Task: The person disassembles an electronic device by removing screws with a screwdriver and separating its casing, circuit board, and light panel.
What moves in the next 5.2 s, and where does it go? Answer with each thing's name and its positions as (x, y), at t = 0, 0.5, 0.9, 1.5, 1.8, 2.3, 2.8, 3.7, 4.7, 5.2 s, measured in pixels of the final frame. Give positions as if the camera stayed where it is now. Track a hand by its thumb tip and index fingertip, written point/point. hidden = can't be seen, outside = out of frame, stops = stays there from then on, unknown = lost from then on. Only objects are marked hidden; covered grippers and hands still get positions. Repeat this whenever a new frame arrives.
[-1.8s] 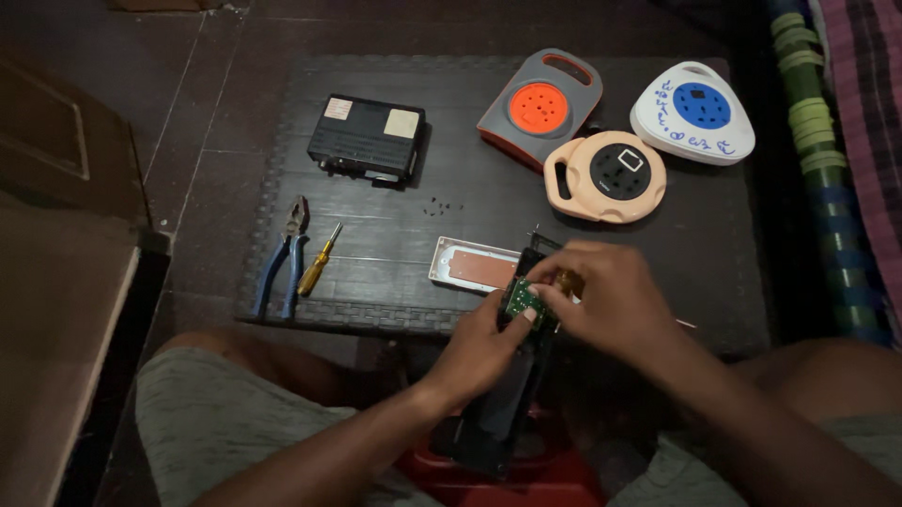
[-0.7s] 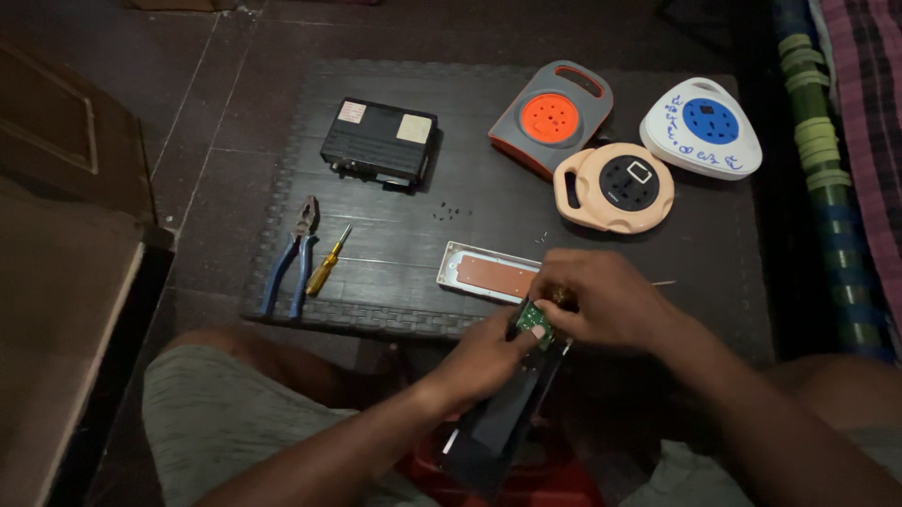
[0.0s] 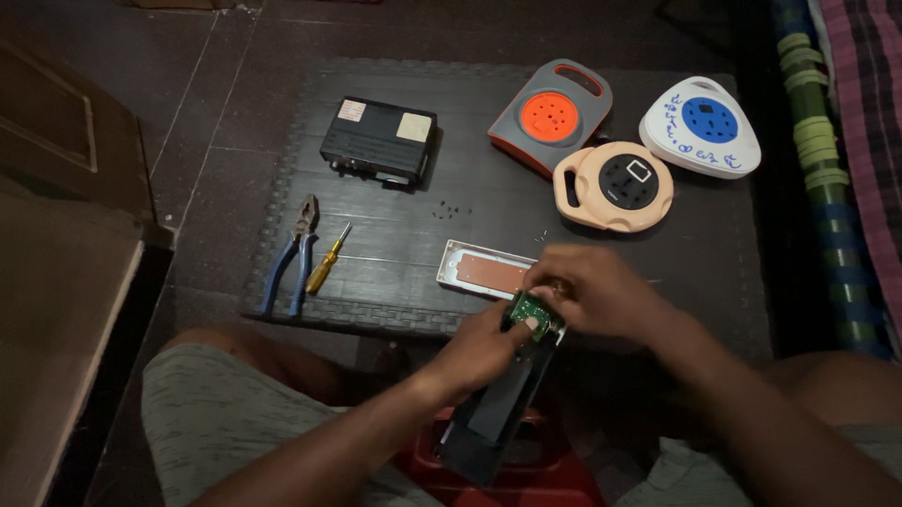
black casing with green circuit board: (506, 383) (511, 336) (508, 329) (504, 300) (523, 311) (610, 299) (663, 271) (676, 263) stops
white light panel with orange board: (490, 273) (490, 273) (490, 273) (490, 273) (490, 273) (490, 273) (490, 273) (490, 273) (490, 273) (457, 295)
large amber-handled screwdriver: (564, 289) (563, 286) (563, 283) (562, 280) (562, 276) hidden hidden (692, 279) (563, 289) (514, 278)
left hand: (534, 321)/(532, 318) (513, 301)/(521, 299) (501, 303)/(510, 284) (495, 279)/(507, 266) (511, 288)/(527, 272) (524, 292)/(526, 293) (542, 304)/(537, 298) outside (497, 299)/(502, 307) (479, 277)/(486, 279)
right hand: (537, 299)/(529, 292) (576, 252)/(573, 249) (565, 254)/(568, 249) (527, 286)/(533, 283) (536, 283)/(541, 274) (627, 280)/(636, 286) (688, 258)/(701, 256) (623, 240)/(630, 239) (541, 310)/(543, 261) (493, 319)/(521, 285)

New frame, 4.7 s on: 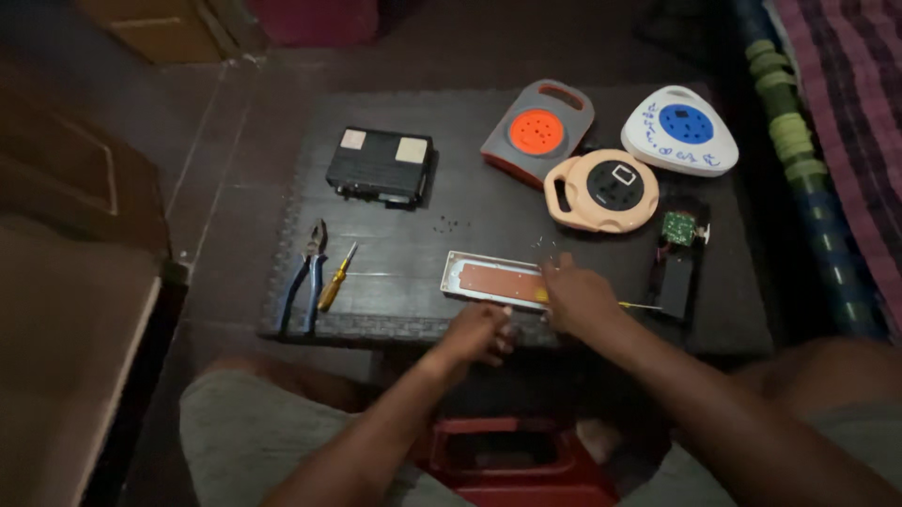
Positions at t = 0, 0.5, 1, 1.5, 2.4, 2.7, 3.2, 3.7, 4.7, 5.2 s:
white light panel with orange board: (507, 283) (485, 283) (489, 319) (535, 325) (546, 373) (546, 376) (544, 376) (543, 378) (543, 386) (536, 374)
large amber-handled screwdriver: (571, 299) (523, 289) (573, 246) (646, 240) (622, 236) (615, 240) (611, 243) (598, 253) (586, 263) (591, 264)
left hand: (509, 311)/(513, 320) (490, 291)/(496, 293) (482, 323)/(489, 315) (543, 319)/(545, 306) (554, 309)/(563, 321) (555, 306)/(567, 311) (552, 306)/(565, 312) (551, 307)/(554, 305) (560, 318)/(561, 319) (550, 304)/(552, 307)
right hand: (551, 320)/(549, 273) (506, 329)/(531, 296) (561, 266)/(551, 253) (622, 241)/(621, 200) (609, 238)/(636, 181) (595, 247)/(628, 195) (588, 253)/(622, 205) (593, 253)/(603, 226) (581, 266)/(572, 237) (592, 275)/(592, 239)

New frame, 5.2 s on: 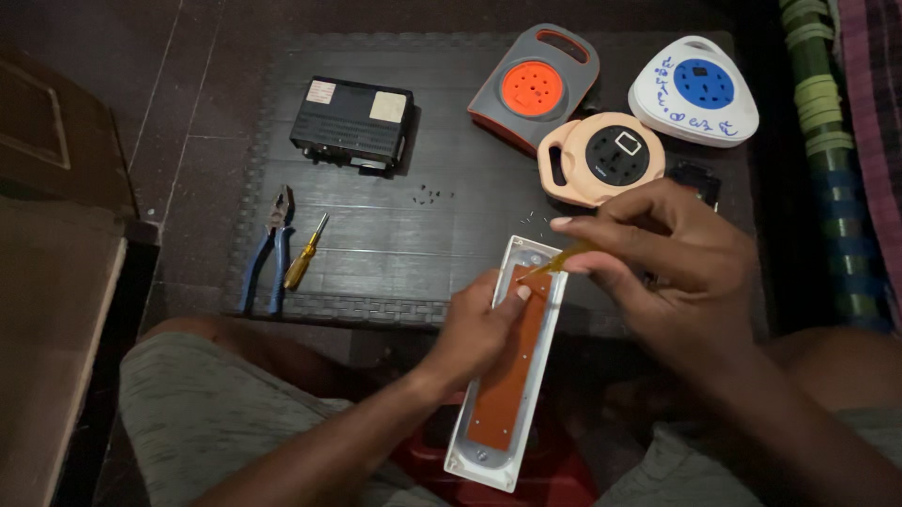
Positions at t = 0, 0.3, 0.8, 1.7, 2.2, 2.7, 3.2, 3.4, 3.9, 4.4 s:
large amber-handled screwdriver: (564, 258) (562, 253) (559, 255) (568, 243) (567, 239) (567, 241) (621, 219) (581, 253) (543, 277) (539, 267)
left hand: (525, 288)/(528, 289) (519, 289)/(523, 286) (519, 284)/(522, 284) (522, 288)/(526, 287) (520, 288)/(524, 289) (520, 288)/(523, 290) (518, 286)/(522, 285) (516, 293)/(524, 284) (510, 295)/(517, 274) (506, 290)/(512, 276)
right hand: (564, 272)/(567, 225) (569, 262)/(575, 221) (567, 271)/(567, 237) (590, 239)/(587, 208) (581, 237)/(582, 208) (583, 240)/(581, 213) (627, 217)/(630, 163) (549, 273)/(538, 246) (514, 284)/(513, 268) (518, 283)/(519, 272)

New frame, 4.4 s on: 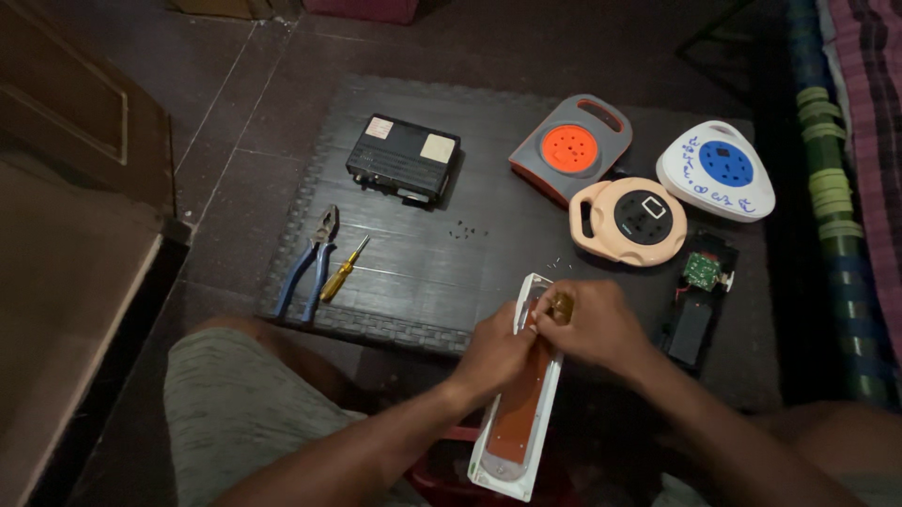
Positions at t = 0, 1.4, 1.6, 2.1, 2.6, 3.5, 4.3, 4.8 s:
white light panel with orange board: (519, 390) (506, 362) stops
large amber-handled screwdriver: (562, 304) (605, 296) (600, 289) (618, 296) (560, 291) (552, 300) stops
left hand: (531, 322)/(535, 310) (510, 309)/(505, 298) stops
right hand: (542, 317)/(543, 307) (578, 276)/(574, 285) (573, 267)/(567, 270) (596, 277)/(590, 269) (547, 296)/(549, 295) (548, 311)/(540, 273) (555, 312)/(546, 266) (556, 306)/(544, 286)

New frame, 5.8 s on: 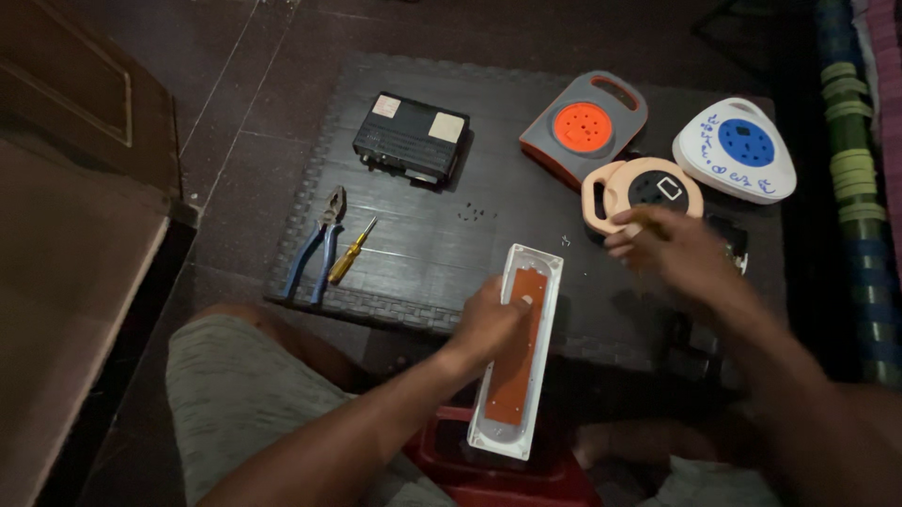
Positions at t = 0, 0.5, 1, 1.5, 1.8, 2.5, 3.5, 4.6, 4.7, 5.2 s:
white light panel with orange board: (516, 352) (521, 359) (520, 361) (525, 357) (527, 355) (536, 371) (536, 369) (533, 369) stops
large amber-handled screwdriver: (645, 237) (626, 249) (610, 253) (597, 261) (599, 260) (615, 268) (618, 262) (614, 263) (636, 253) (583, 290)
left hand: (525, 298)/(521, 288) (554, 301)/(551, 311) (548, 303)/(547, 310) (545, 295)/(542, 295) (550, 299)/(538, 290) (569, 317)/(560, 308) (567, 314)/(561, 304) (564, 313)/(556, 303) (563, 312)/(553, 304) (555, 304)/(547, 291)
right hand: (632, 238)/(616, 229) (620, 241)/(622, 226) (590, 256)/(598, 240) (580, 277)/(586, 255) (584, 276)/(583, 252) (613, 253)/(610, 234) (628, 259)/(623, 239) (615, 253)/(618, 235) (635, 242)/(635, 216) (563, 300)/(561, 283)

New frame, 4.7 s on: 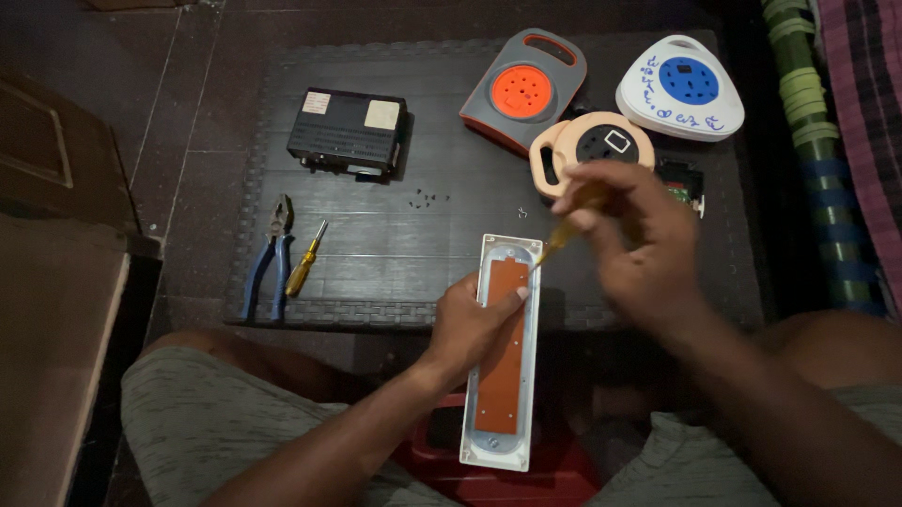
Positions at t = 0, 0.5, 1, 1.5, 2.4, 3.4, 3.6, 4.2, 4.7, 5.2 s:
white light panel with orange board: (502, 352) (501, 346) (499, 345) (491, 324) (503, 296) (529, 308) (527, 311) (526, 306) (505, 274) (507, 266)
large amber-handled screwdriver: (568, 225) (542, 267) (535, 268) (588, 216) (575, 234) (576, 212) (563, 215) (563, 223) (542, 249) (546, 246)
left hand: (523, 292)/(516, 284) (514, 285)/(507, 272) (514, 282)/(505, 269) (479, 273)/(463, 259) (476, 272)/(479, 259) (526, 318)/(505, 244) (527, 319)/(507, 236) (522, 314)/(498, 241) (502, 280)/(475, 239) (506, 289)/(475, 239)
right hand: (565, 214)/(562, 187) (523, 280)/(521, 263) (516, 277)/(520, 267) (564, 228)/(571, 221) (563, 248)/(570, 245) (565, 204)/(567, 158) (553, 221)/(553, 173) (552, 218)/(564, 178) (526, 249)/(541, 204) (527, 249)/(544, 207)

